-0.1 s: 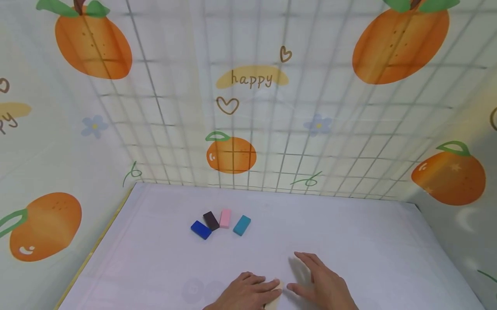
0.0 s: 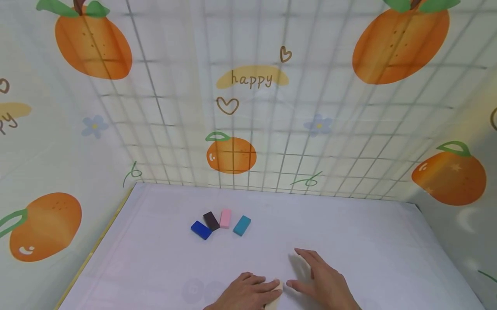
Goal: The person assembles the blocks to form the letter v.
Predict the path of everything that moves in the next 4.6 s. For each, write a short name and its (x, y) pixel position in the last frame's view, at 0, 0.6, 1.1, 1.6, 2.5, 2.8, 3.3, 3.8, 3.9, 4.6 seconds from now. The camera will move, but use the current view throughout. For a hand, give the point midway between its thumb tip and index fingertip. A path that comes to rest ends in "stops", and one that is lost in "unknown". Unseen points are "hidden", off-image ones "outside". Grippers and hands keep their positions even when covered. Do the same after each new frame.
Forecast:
right hand: (304, 261) (294, 244) (285, 233) (278, 225) (269, 221) (265, 220) (263, 220) (260, 221) stops

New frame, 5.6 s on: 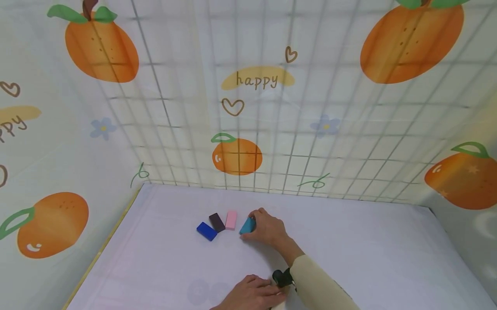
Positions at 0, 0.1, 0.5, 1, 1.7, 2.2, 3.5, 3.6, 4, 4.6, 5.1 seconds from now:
teal block: (248, 226) (248, 226) (248, 225) (249, 225) (252, 225) (258, 226) (271, 232) (272, 233) (276, 236) (283, 245) (288, 251)
right hand: (262, 224) (262, 224) (262, 224) (263, 223) (266, 223) (271, 224) (284, 230) (285, 231) (289, 233) (295, 242) (300, 248)

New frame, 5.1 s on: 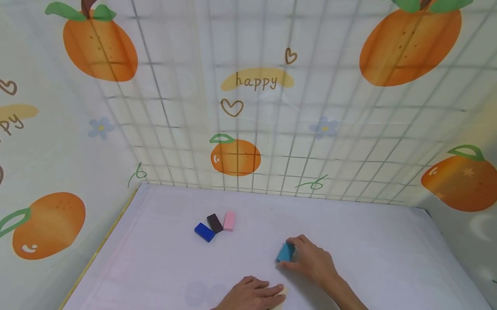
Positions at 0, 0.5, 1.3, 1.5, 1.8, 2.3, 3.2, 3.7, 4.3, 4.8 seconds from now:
teal block: (286, 252) (288, 259) (291, 269) (291, 270) (291, 270) (291, 272) (288, 273) stops
right hand: (298, 249) (301, 256) (301, 266) stops

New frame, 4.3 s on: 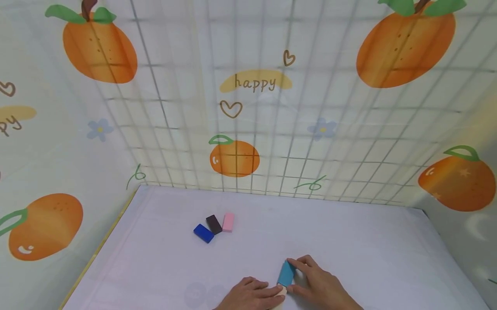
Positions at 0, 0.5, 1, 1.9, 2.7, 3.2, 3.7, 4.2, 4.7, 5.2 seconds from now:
right hand: (301, 269) (301, 269) (302, 270) (301, 269) (301, 270) (301, 264) (299, 243) (292, 225) (283, 221) (274, 219)

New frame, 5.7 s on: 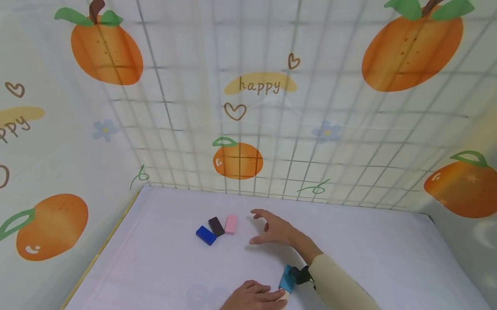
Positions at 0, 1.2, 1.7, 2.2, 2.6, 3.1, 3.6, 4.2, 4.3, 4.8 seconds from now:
right hand: (266, 222) (250, 221) (248, 220) (247, 222) (246, 223) (247, 223) (247, 222) (248, 222) (249, 221) (255, 222)

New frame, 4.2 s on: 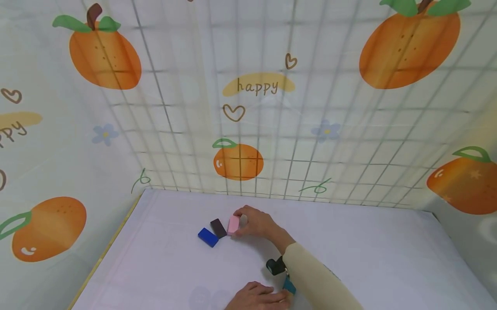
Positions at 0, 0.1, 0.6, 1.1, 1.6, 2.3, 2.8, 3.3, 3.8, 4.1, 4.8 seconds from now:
pink block: (234, 225) (235, 225) (240, 225) (245, 226) (252, 226) (261, 227) (272, 230) (277, 235) (286, 242) (289, 245) (294, 253)
right hand: (250, 223) (251, 222) (256, 223) (263, 223) (268, 223) (277, 225) (287, 227) (293, 231) (302, 239) (304, 241) (308, 249)

